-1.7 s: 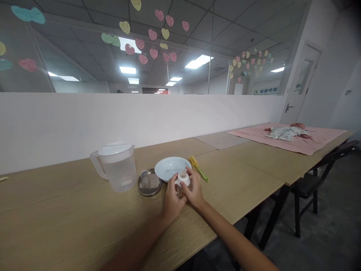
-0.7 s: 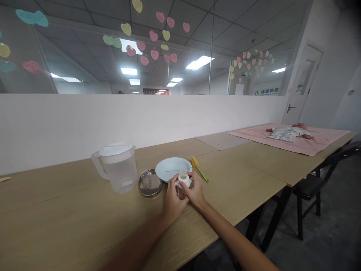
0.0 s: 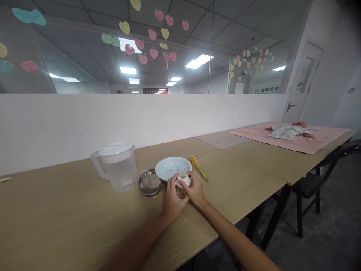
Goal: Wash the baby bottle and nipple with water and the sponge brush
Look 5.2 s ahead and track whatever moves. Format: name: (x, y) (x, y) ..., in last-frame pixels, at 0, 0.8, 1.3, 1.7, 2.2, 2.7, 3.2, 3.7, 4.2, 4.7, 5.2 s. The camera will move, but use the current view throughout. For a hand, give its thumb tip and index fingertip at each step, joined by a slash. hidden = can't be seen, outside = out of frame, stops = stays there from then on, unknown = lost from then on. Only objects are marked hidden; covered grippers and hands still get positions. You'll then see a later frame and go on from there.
clear bottle cap: (146, 181) (146, 181) (146, 175) (146, 170) (146, 165) (181, 170) (182, 173) stops
left hand: (186, 193)/(179, 175) (185, 193)/(180, 175) (158, 174)/(155, 164) (150, 180)/(148, 168) (147, 168)/(146, 154) (184, 174)/(182, 158) (184, 180)/(178, 161) (183, 181)/(180, 166) stops
right hand: (181, 180)/(184, 177) (181, 180)/(184, 177) (182, 181)/(183, 176) (181, 181)/(183, 176) (181, 181)/(182, 176) (181, 182)/(184, 172) (181, 183)/(185, 168) stops

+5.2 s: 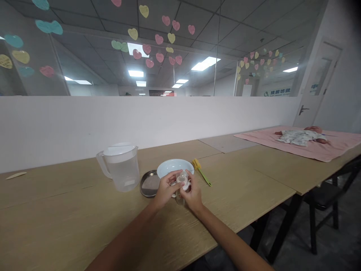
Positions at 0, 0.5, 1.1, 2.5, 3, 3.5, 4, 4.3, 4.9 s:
left hand: (185, 183)/(183, 171) (183, 184)/(180, 171) (183, 184)/(179, 172) (183, 191)/(178, 177) stops

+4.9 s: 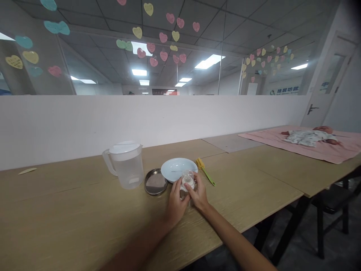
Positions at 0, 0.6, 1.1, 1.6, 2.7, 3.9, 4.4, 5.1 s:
clear bottle cap: (188, 178) (188, 179) (190, 178) (204, 165) (191, 173) hidden hidden hidden
left hand: (187, 191)/(184, 177) (188, 191)/(186, 180) (189, 190)/(186, 178) (190, 192)/(182, 177) (189, 192)/(180, 179) (186, 190)/(176, 175) stops
right hand: (186, 184)/(190, 173) (186, 185)/(191, 171) (187, 184)/(192, 169) (199, 170)/(206, 162) (185, 174)/(188, 173) (186, 181)/(182, 170) (185, 183)/(182, 173) (181, 183)/(182, 173)

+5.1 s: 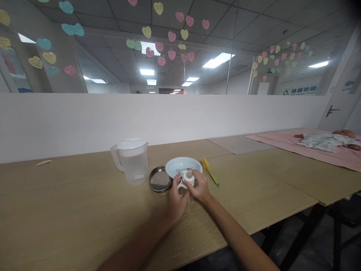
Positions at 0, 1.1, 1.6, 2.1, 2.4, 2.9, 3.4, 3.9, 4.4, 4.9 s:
white screw collar ring: (188, 178) (198, 151) (199, 155) (194, 160) (189, 167) (190, 168) (190, 164) (190, 165) (196, 160) (196, 159)
clear nipple with straw: (190, 173) (198, 149) (200, 153) (193, 160) (189, 167) (190, 168) (189, 165) (189, 165) (195, 156) (195, 158)
left hand: (189, 187)/(181, 174) (191, 190)/(181, 175) (191, 189)/(183, 176) (191, 189)/(184, 177) (191, 190)/(184, 177) (191, 190)/(184, 176) (192, 189)/(185, 176) (192, 189)/(183, 174) (181, 166)/(175, 157) (196, 162)/(194, 157)
right hand: (186, 181)/(187, 171) (195, 152)/(199, 146) (195, 157)/(199, 152) (193, 165)/(192, 157) (189, 171)/(189, 164) (189, 173)/(189, 165) (192, 169)/(188, 161) (191, 169)/(188, 161) (193, 161)/(196, 157) (193, 162)/(195, 154)

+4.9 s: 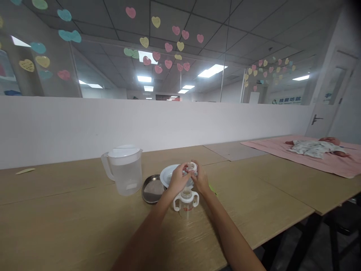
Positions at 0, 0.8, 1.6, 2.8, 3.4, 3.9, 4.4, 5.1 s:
white screw collar ring: (192, 168) (194, 171) (192, 176) (182, 184) stops
clear nipple with straw: (191, 166) (186, 168) (175, 180) stops
translucent plastic pitcher: (126, 170) (126, 170) (126, 170) (140, 160) (155, 158) (155, 158) (155, 161) (155, 166)
yellow sponge brush with green handle: (209, 187) (209, 187) (209, 187) (209, 187) (207, 175) (207, 178) stops
left hand: (192, 171)/(190, 165) (190, 167)/(191, 168) (156, 159)/(159, 154) (153, 164)/(135, 140) (167, 167)/(161, 142) (166, 168)/(164, 144) unknown
right hand: (189, 170)/(191, 162) (187, 173)/(190, 165) (187, 176)/(193, 171) (195, 172)/(195, 176) (204, 180)/(204, 182) (205, 182)/(205, 184) stops

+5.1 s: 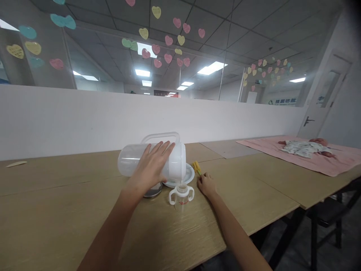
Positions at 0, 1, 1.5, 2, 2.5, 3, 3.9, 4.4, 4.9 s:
clear nipple with straw: (172, 176) (172, 176) (172, 176) (172, 176) (183, 175) (180, 167) (174, 145) (153, 177) hidden
translucent plastic pitcher: (153, 161) (124, 168) stops
yellow sponge brush with green handle: (200, 175) (201, 176) (200, 175) (200, 174) (204, 168) (203, 162) (191, 174) (193, 169) (192, 168)
left hand: (167, 178)/(175, 146) (137, 159)/(119, 142) (135, 161)/(111, 148) (172, 153)/(169, 143) (185, 177)/(189, 179) (180, 169)/(184, 170) (174, 149)/(174, 146) (153, 171)/(153, 169) (165, 169)/(165, 170)
right hand: (199, 180)/(200, 180) (199, 181)/(200, 181) (200, 180)/(198, 180) (202, 178)/(201, 173) (206, 174)/(205, 171) (206, 170)/(200, 175) (200, 174)/(200, 182) (200, 172)/(199, 179) (199, 171)/(198, 178)

